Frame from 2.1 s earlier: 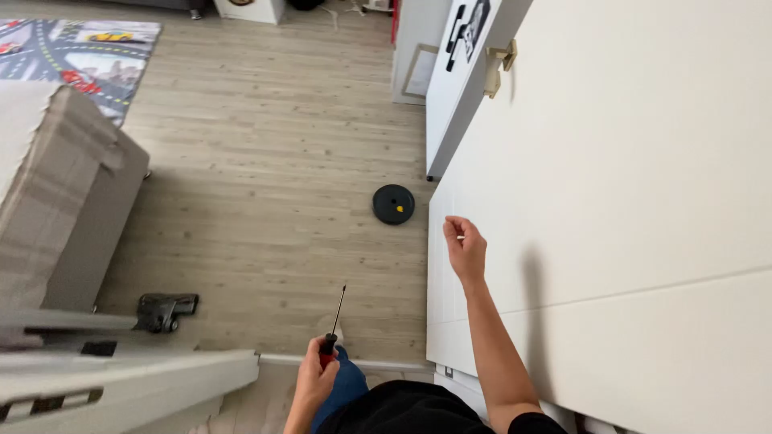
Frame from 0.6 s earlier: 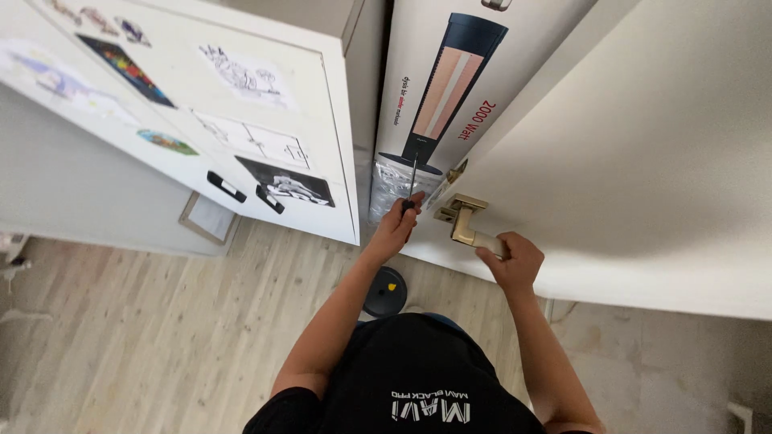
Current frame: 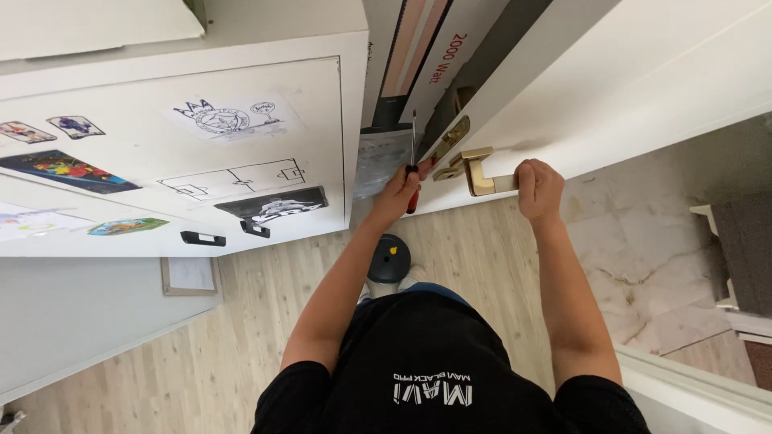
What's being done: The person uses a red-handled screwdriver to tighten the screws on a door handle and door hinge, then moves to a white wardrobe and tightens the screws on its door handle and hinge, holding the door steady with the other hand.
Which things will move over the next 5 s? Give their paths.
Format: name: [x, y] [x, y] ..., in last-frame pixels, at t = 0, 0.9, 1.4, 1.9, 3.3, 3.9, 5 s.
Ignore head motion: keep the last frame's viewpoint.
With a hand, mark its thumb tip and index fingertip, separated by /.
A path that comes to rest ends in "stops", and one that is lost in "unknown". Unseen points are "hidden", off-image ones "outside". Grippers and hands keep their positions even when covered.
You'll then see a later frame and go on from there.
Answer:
red-handled screwdriver: [413, 172] [445, 242] [667, 316] [722, 275] [471, 184] [516, 273] outside
white door with brass handle: [603, 102] [560, 95] [560, 95] [560, 95] [552, 84] [525, 68] [712, 287]
left hand: [417, 165]/[423, 177] [454, 252]/[455, 249] [667, 309]/[673, 300] unknown
right hand: [525, 163]/[517, 183] [522, 200]/[502, 192] [645, 328]/[646, 314] [713, 284]/[708, 279] [467, 198]/[477, 180] [521, 284]/[520, 264] outside

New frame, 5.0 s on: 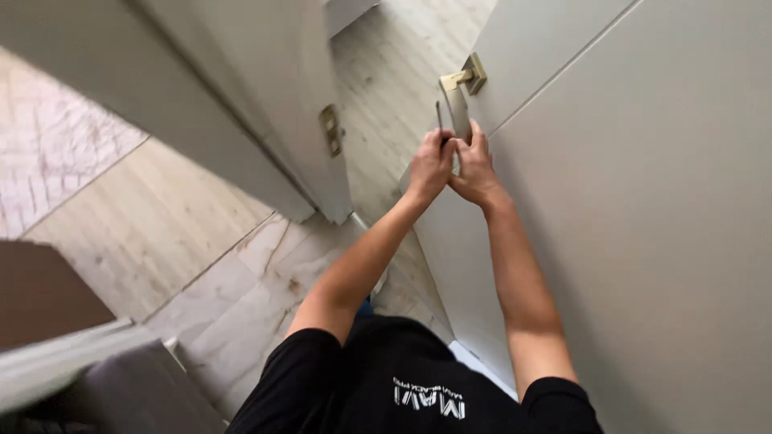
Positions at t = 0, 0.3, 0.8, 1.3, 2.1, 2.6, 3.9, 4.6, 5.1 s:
red-handled screwdriver: [443, 135] [343, 223] [254, 258] [294, 190] [298, 189] [301, 211] [332, 234] [348, 219] [374, 184]
white door with brass handle: [615, 205] [557, 189] [497, 228] [495, 247] [511, 225] [504, 231] [523, 120] stops
left hand: [455, 147]/[454, 141] [353, 218]/[349, 209] [265, 255]/[272, 248] [299, 201]/[301, 195] [304, 197]/[308, 196] [310, 211]/[314, 193] [341, 231]/[331, 210] [351, 212]/[347, 195] [349, 141]/[358, 130]
right hand: [445, 161]/[457, 141] [358, 164]/[369, 156] [349, 179]/[353, 185] [326, 179]/[349, 194] [339, 171]/[371, 179] [347, 163]/[378, 164] [325, 119]/[339, 114] [349, 161]/[350, 138] [378, 205]/[370, 175]

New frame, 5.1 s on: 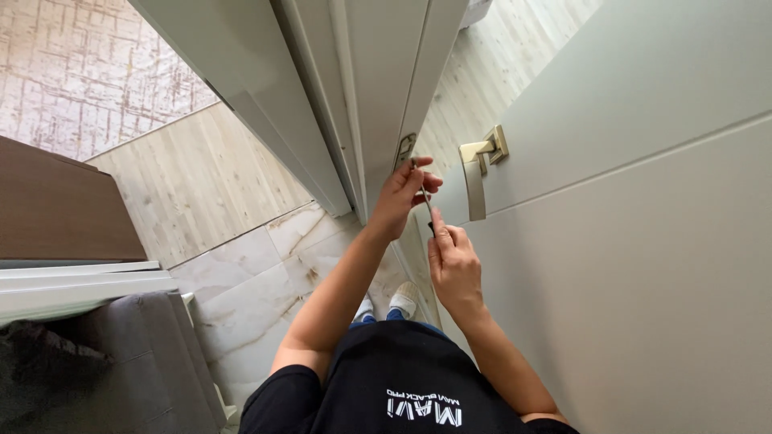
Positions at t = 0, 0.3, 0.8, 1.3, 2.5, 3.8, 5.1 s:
red-handled screwdriver: [431, 219] [435, 214] [433, 211] [441, 211] [442, 212] [453, 209] [453, 209]
left hand: [417, 171]/[429, 161] [409, 159]/[422, 150] [413, 158]/[421, 146] [412, 157]/[421, 151] [414, 167]/[422, 167] [427, 171]/[439, 161] [424, 171]/[430, 166]
right hand: [431, 243]/[431, 212] [435, 231]/[439, 201] [433, 229]/[438, 200] [435, 231]/[448, 200] [441, 232]/[448, 206] [474, 216]/[455, 204] [464, 221]/[458, 212]

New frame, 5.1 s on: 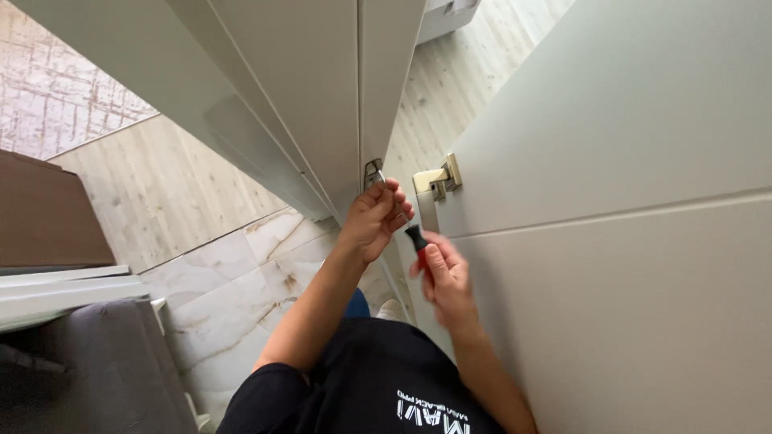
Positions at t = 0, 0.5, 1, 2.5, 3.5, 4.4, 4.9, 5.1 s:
red-handled screwdriver: [414, 234] [407, 238] [397, 240] [405, 257] [389, 239] [395, 252] [388, 240] [387, 243]
left hand: [386, 192]/[392, 186] [386, 197]/[391, 188] [378, 201]/[388, 191] [365, 206]/[358, 185] [371, 198]/[370, 183] [377, 207]/[378, 193] [373, 209]/[365, 191] [372, 209]/[364, 192]
right hand: [422, 249]/[418, 239] [428, 244]/[407, 240] [415, 253]/[395, 249] [398, 270]/[411, 246] [383, 259]/[392, 236] [396, 277]/[405, 254] [386, 269]/[394, 244] [385, 270]/[394, 245]

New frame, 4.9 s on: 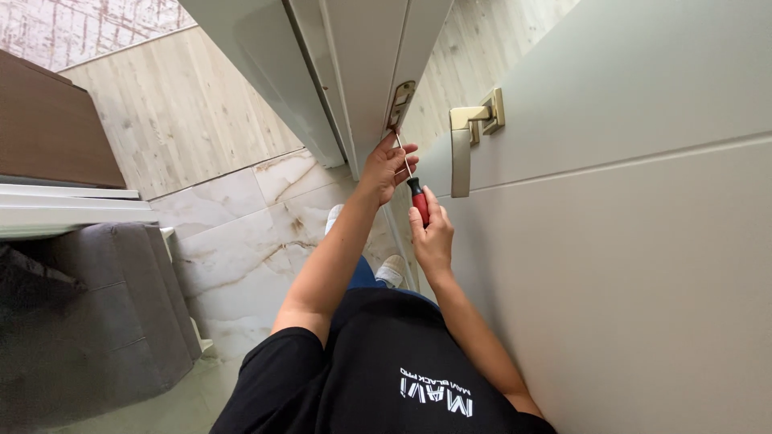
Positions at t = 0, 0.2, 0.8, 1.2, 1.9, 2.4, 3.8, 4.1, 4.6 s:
red-handled screwdriver: [414, 184] [413, 187] [409, 186] [409, 189] [388, 223] [318, 213] [328, 177] [360, 214] [476, 176]
white door with brass handle: [627, 211] [627, 211] [627, 211] [627, 211] [639, 235] [560, 286] [563, 281] [578, 280] [725, 286]
left hand: [400, 150]/[393, 131] [400, 150]/[392, 132] [398, 150]/[400, 137] [399, 150]/[402, 138] [397, 190]/[407, 185] [333, 185]/[348, 186] [325, 147]/[339, 128] [371, 183]/[387, 179] [495, 144]/[502, 153]
right hand: [411, 212]/[423, 187] [410, 213]/[422, 188] [405, 199]/[414, 182] [420, 194]/[413, 191] [448, 131]/[484, 121] [384, 145]/[417, 145] [367, 154]/[393, 165] [437, 129]/[471, 132] [614, 106]/[634, 104]

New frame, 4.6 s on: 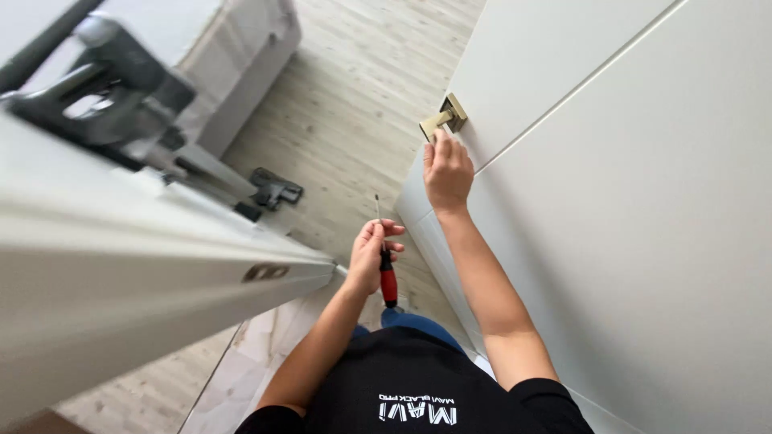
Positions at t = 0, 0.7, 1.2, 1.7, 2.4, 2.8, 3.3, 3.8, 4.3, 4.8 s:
red-handled screwdriver: [385, 257] [514, 120] [609, 89] [686, 72] [691, 59] [677, 82] [642, 160] [464, 348] outside outside
white door with brass handle: [609, 205] [735, 199] outside outside outside outside [684, 364] [684, 364] [684, 364] hidden
left hand: [378, 225]/[389, 224] [524, 91]/[532, 97] [630, 69]/[635, 78] [712, 61]/[711, 71] [721, 57]/[718, 67] [708, 88]/[702, 98] [664, 167]/[656, 174] [525, 337]/[518, 347] outside outside
right hand: [427, 144]/[439, 131] [633, 72]/[649, 62] [755, 90]/outside outside outside outside [634, 147]/[629, 157] [470, 335]/[468, 335] outside outside

